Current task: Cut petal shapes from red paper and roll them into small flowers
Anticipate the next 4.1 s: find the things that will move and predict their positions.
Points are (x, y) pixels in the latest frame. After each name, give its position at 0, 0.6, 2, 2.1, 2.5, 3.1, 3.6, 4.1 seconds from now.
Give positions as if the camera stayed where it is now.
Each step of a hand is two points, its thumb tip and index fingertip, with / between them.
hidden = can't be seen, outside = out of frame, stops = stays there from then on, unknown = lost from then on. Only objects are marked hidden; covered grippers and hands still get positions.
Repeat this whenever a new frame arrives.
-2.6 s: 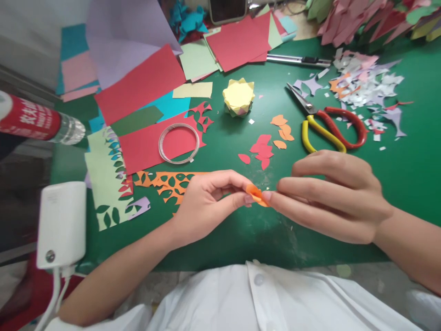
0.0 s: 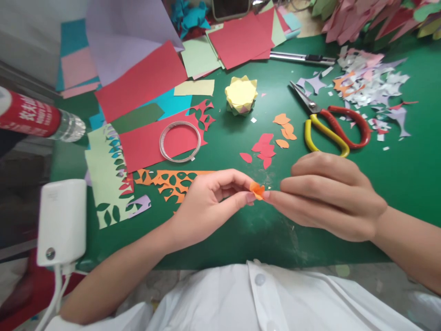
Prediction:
right hand: (269, 192)/(276, 202) (269, 190)/(277, 200) (263, 186)/(264, 194) (263, 186)/(264, 194) (261, 187)/(262, 194) (262, 190)/(264, 196) (261, 194)/(264, 201) (263, 189)/(263, 196)

